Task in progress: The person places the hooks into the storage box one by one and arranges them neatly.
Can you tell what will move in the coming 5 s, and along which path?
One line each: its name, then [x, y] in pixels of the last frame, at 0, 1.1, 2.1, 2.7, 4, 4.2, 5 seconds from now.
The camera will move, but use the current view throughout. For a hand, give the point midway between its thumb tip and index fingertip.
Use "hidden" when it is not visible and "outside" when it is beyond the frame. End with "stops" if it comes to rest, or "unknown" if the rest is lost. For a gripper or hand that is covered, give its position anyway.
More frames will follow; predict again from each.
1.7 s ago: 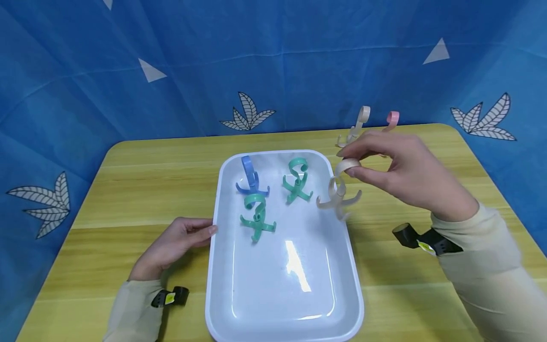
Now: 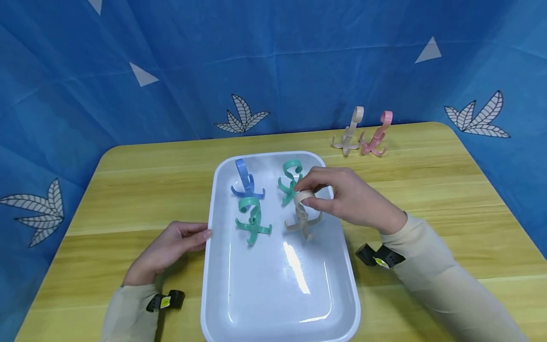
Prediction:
right hand: [301, 197] [302, 200] [340, 153] [368, 137] [389, 117] [386, 117] [384, 118]

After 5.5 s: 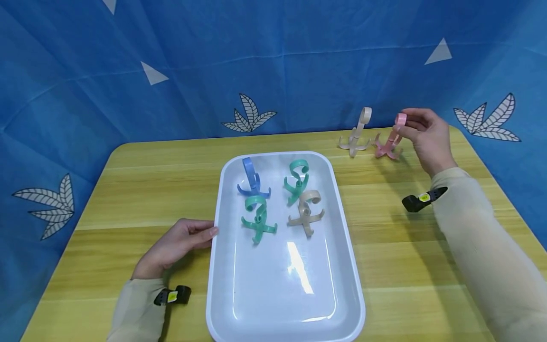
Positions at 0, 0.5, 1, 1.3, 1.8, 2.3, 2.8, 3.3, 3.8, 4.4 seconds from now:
pink plastic hook: [392, 140] [392, 144] [390, 150] [389, 153] [390, 161] [388, 173] [383, 185] [373, 196] [364, 215] [340, 230]
right hand: [397, 120] [398, 122] [398, 128] [397, 131] [397, 139] [396, 150] [393, 166] [383, 181] [374, 204] [347, 222]

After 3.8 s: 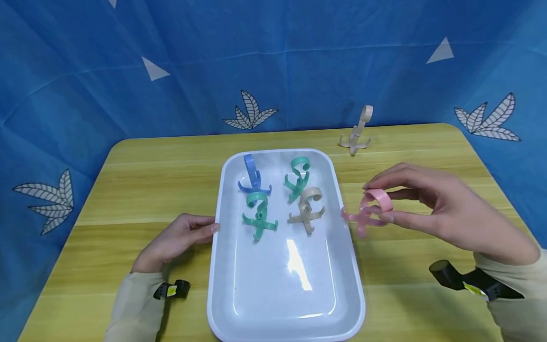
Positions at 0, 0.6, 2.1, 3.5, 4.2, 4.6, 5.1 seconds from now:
pink plastic hook: [367, 213] [343, 227] [284, 254] [274, 256] stops
right hand: [376, 202] [349, 220] [285, 247] [295, 200] [336, 144] [351, 131] [366, 119]

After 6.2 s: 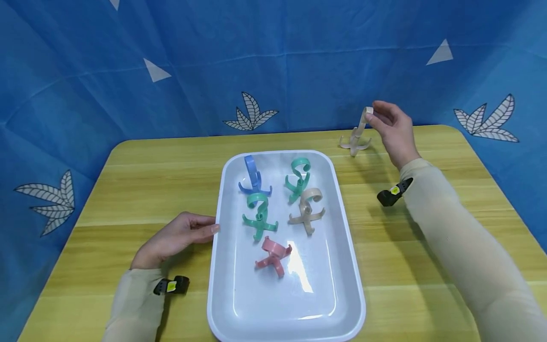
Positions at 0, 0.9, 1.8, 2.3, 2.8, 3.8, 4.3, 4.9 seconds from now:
beige plastic hook: [359, 133] [361, 133] [368, 135] [369, 140] [371, 149] [373, 165] [373, 170] [378, 187]
right hand: [371, 109] [366, 113] [374, 117] [374, 123] [373, 130] [373, 144] [379, 149] [386, 163]

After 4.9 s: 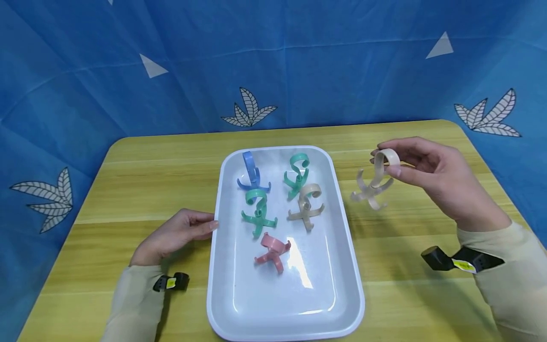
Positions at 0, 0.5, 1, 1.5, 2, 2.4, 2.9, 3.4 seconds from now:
beige plastic hook: [375, 182] [368, 207] [354, 229] [334, 236] [322, 238] [318, 246] stops
right hand: [385, 158] [377, 188] [363, 214] [341, 227] [326, 229] [322, 234] stops

